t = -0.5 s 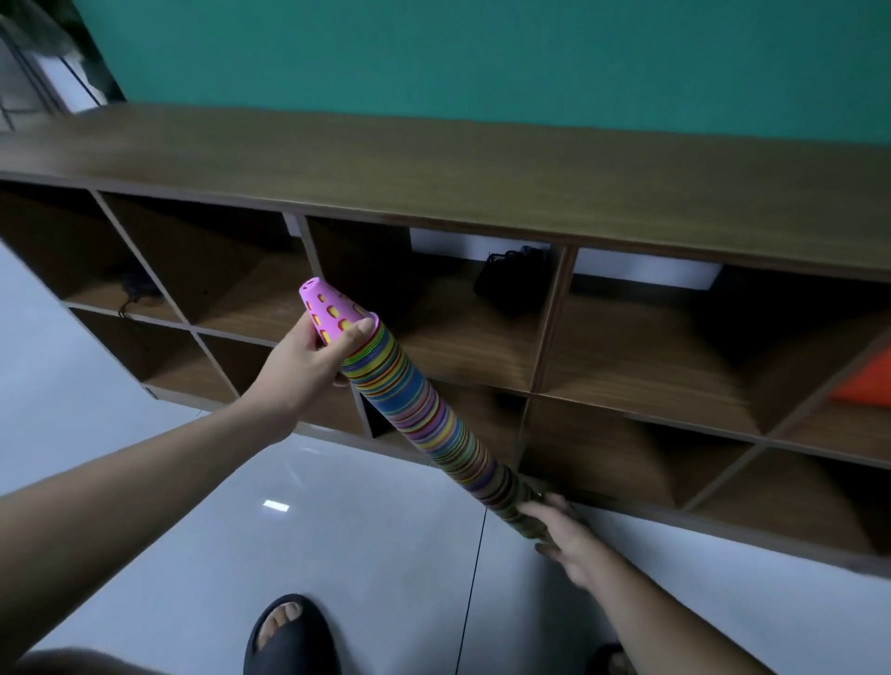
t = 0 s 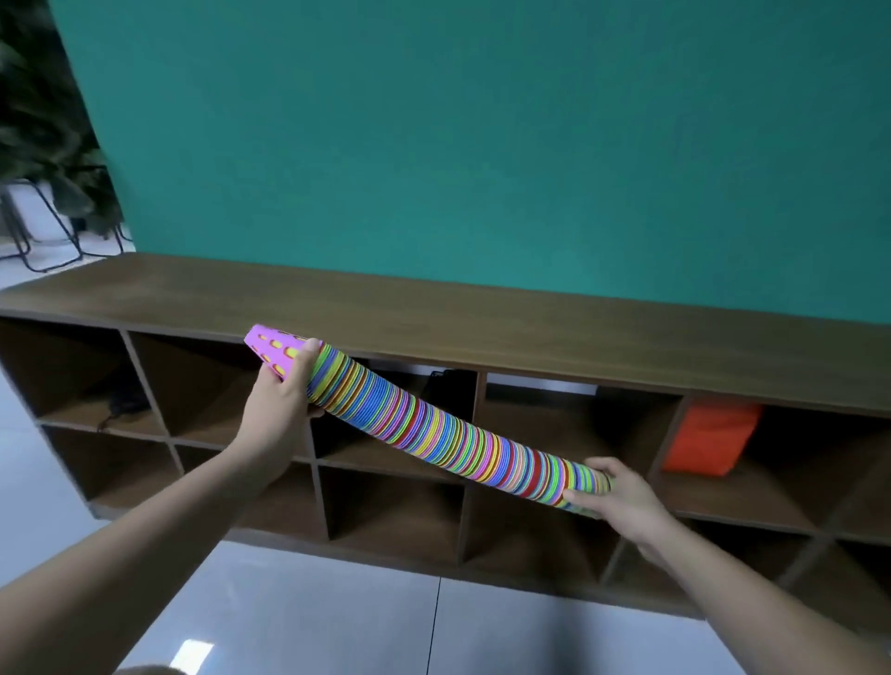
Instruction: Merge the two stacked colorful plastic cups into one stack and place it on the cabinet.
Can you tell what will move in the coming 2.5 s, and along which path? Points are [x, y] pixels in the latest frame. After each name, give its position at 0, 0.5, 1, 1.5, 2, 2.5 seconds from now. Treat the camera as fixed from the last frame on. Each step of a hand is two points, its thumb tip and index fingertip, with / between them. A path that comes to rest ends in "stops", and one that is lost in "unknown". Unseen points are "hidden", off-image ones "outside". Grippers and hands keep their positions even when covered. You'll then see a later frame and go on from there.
long stack of colorful plastic cups: [434, 436] [483, 335] [493, 321] [496, 306] [502, 282] [501, 275]
left hand: [315, 338]/[314, 352] [352, 279]/[358, 314] [372, 286]/[348, 323] [416, 297]/[380, 277] [435, 276]/[402, 259] [440, 274]/[407, 255]
right hand: [564, 505]/[583, 473] [619, 354]/[647, 326] [615, 346]/[644, 320] [598, 326]/[629, 299] [593, 298]/[618, 276] [589, 290]/[612, 269]

